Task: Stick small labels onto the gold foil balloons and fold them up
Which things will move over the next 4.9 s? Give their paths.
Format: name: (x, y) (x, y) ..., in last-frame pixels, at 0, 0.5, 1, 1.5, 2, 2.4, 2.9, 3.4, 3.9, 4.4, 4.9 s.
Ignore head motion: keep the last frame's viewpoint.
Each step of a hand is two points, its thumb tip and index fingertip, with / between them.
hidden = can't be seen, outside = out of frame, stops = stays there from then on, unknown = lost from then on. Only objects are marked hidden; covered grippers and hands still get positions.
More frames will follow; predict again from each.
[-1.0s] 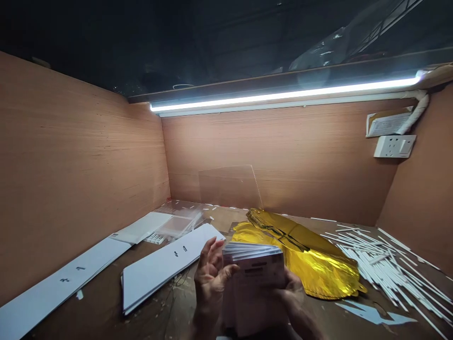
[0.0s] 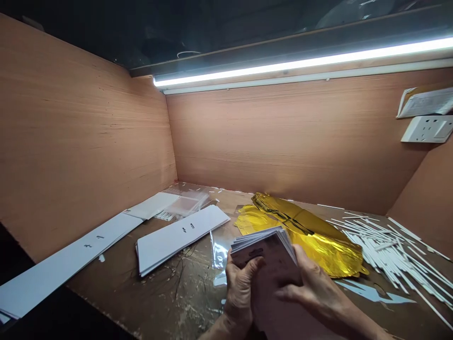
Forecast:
stack of printed packaging cards: (273, 288) (277, 286) (321, 297) (295, 287) (292, 286) (291, 286) (302, 296) (288, 312) (284, 309) stops
clear plastic bag: (225, 251) (225, 251) (240, 257) (230, 253) (230, 251) (227, 243) (228, 252) (223, 247) (222, 248) (225, 250) (225, 229)
left hand: (261, 262)/(249, 240) (279, 268)/(271, 256) (244, 271)/(243, 257) (250, 272)/(245, 264) (250, 268)/(249, 255) (245, 259)/(246, 261) (248, 261)/(246, 258) (248, 259)/(246, 262) (253, 248)/(251, 254) (257, 263)/(255, 263) (218, 259)/(216, 249)
right hand: (282, 287)/(280, 260) (288, 288)/(287, 264) (322, 275)/(305, 269) (292, 271)/(282, 268) (289, 271)/(287, 272) (290, 270)/(287, 271) (304, 277)/(284, 264) (290, 298)/(265, 271) (288, 301)/(260, 268) (284, 301)/(256, 266) (291, 302)/(260, 262)

